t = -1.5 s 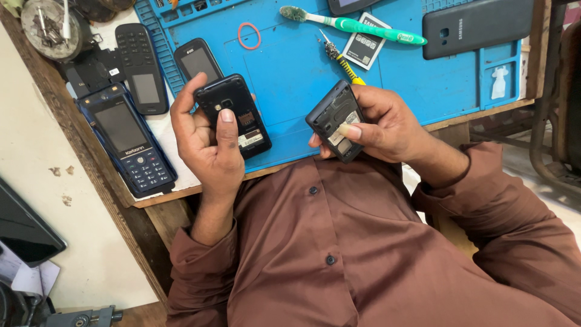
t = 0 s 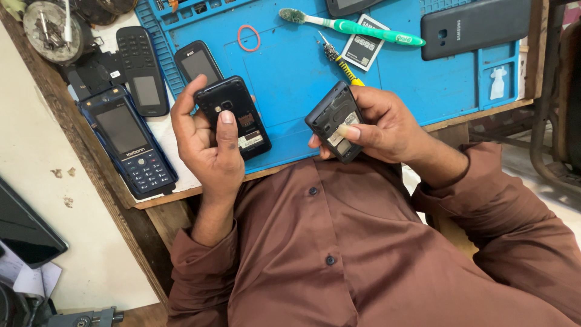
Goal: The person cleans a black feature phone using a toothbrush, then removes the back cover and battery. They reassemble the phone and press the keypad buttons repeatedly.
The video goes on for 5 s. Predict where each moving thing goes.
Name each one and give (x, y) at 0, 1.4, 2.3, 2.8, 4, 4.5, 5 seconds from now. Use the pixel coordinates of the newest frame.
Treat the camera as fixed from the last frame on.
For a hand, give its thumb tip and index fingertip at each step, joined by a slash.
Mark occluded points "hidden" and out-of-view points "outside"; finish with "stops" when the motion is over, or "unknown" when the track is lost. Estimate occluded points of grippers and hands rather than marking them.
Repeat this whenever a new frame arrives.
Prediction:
black feature phone without back cover: (233, 117) (234, 117) (233, 118) (233, 117) (232, 119) (228, 117) (256, 103)
black backless phone with white label: (338, 122) (338, 121) (337, 122) (337, 121) (337, 122) (338, 122) (405, 66)
left hand: (227, 112)/(201, 86) (226, 112)/(200, 86) (226, 112)/(200, 87) (225, 112)/(200, 87) (225, 112)/(200, 86) (222, 117)/(193, 88) (249, 92)/(228, 60)
right hand: (349, 129)/(325, 116) (348, 128)/(324, 117) (349, 129)/(325, 115) (348, 128)/(324, 115) (348, 129)/(323, 118) (352, 140)/(329, 124) (412, 73)/(413, 43)

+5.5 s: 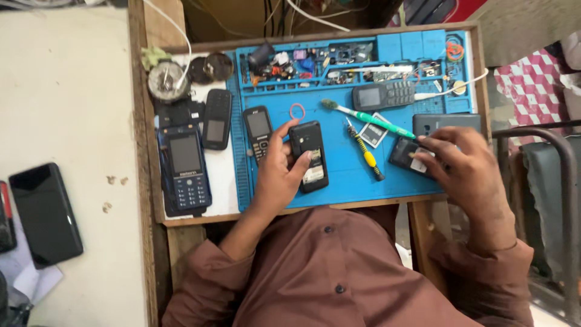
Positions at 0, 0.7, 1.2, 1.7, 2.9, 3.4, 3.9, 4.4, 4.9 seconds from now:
black feature phone without back cover: (309, 157) (316, 146) (315, 145) (315, 144) (324, 146) (324, 147) (332, 144) stops
black backless phone with white label: (418, 158) (435, 155) stops
yellow and black screwdriver: (365, 152) (365, 152) (368, 135) (361, 133) (364, 139) stops
left hand: (310, 154)/(296, 121) (318, 155)/(304, 114) (318, 148)/(305, 114) (313, 147)/(304, 111) (320, 166)/(300, 119) (313, 164)/(299, 121) (286, 146)/(265, 123) (278, 141)/(232, 106) (269, 136)/(235, 106)
right hand: (418, 155)/(424, 138) (358, 137)/(366, 120) (364, 140)/(370, 131) (362, 139)/(369, 133) (327, 174)/(331, 129) (328, 173)/(335, 130) stops

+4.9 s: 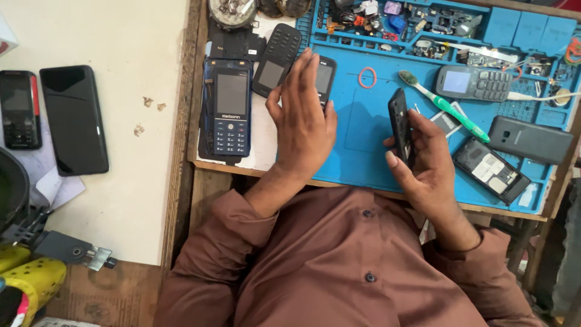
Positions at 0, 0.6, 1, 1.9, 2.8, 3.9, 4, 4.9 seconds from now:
black feature phone without back cover: (400, 127) (400, 130) (400, 130) (406, 131) (400, 135) (387, 132) (387, 132) (384, 127)
black Samsung phone with gold keys: (321, 87) (329, 96) (331, 99) (324, 101) stops
left hand: (331, 104)/(313, 59) (342, 110)/(317, 58) (348, 111)/(316, 58) (342, 100)/(313, 54) (395, 148)/(387, 96) (381, 130)/(375, 87) (381, 130)/(375, 88) (367, 122)/(365, 90)
right hand: (387, 158)/(411, 113) (386, 160)/(408, 115) (387, 160)/(409, 114) (392, 161)/(414, 115) (381, 179)/(411, 123) (392, 183)/(391, 142) (393, 183)/(391, 142) (415, 174)/(408, 128)

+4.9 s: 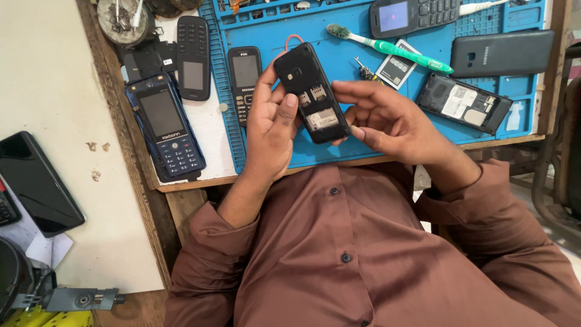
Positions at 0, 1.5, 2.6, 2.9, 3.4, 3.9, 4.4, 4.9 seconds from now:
black feature phone without back cover: (311, 94) (325, 102) (327, 98) (327, 98) (324, 101) (330, 107) (333, 111) (345, 138)
left hand: (293, 94)/(285, 57) (307, 107)/(302, 67) (325, 118)/(309, 69) (323, 115)/(304, 67) (324, 116)/(301, 63) (333, 121)/(312, 69) (349, 147)/(328, 70) (348, 154)/(352, 97)
right hand: (356, 134)/(335, 86) (352, 125)/(339, 105) (356, 112)/(341, 98) (357, 115)/(342, 99) (353, 127)/(340, 103) (353, 132)/(341, 103) (355, 135)/(345, 102) (365, 160)/(369, 110)

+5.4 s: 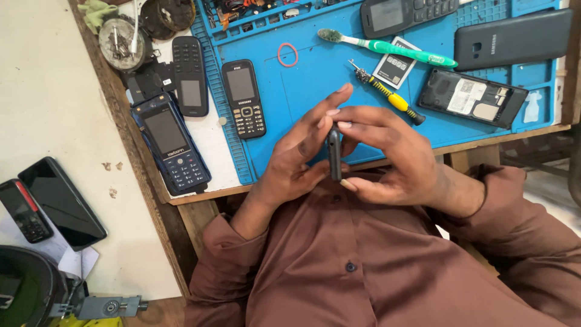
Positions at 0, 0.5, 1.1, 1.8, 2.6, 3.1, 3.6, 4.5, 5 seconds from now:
black feature phone without back cover: (335, 153) (336, 153) (339, 156) (348, 155) (335, 138) (338, 133) (335, 134) (341, 133) (323, 142)
left hand: (347, 168)/(329, 121) (345, 161)/(334, 121) (342, 160)/(339, 126) (344, 159)/(353, 130) (344, 142)/(350, 126) (341, 139)/(357, 123) (346, 146)/(360, 132) (347, 146)/(366, 132) (319, 151)/(325, 115)
right hand: (343, 179)/(346, 126) (347, 178)/(348, 124) (346, 180)/(348, 127) (352, 155)/(355, 128) (361, 169)/(350, 146) (359, 163)/(358, 130) (361, 166)/(361, 110) (370, 161)/(362, 98) (366, 144)/(349, 131)

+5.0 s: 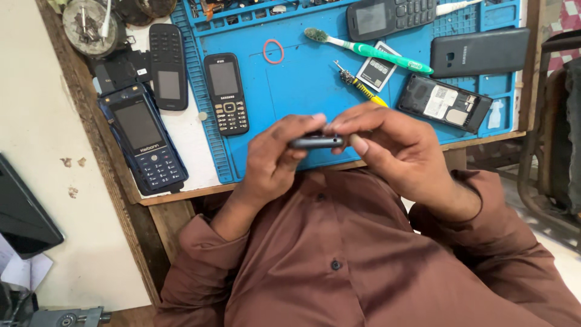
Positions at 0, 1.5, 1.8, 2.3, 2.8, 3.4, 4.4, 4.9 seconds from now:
black feature phone without back cover: (316, 143) (310, 133) (310, 132) (311, 133) (317, 139) (302, 134) (304, 150) (327, 117)
left hand: (312, 151)/(318, 115) (334, 154)/(306, 90) (333, 153)/(305, 91) (334, 151)/(307, 91) (336, 158)/(320, 99) (324, 146)/(293, 111) (328, 194)/(316, 121) (338, 182)/(325, 106)
right hand: (358, 145)/(342, 132) (352, 136)/(336, 107) (352, 137)/(338, 111) (352, 137)/(340, 119) (358, 135)/(346, 118) (358, 121)/(351, 121) (342, 164)/(321, 93) (344, 153)/(328, 102)

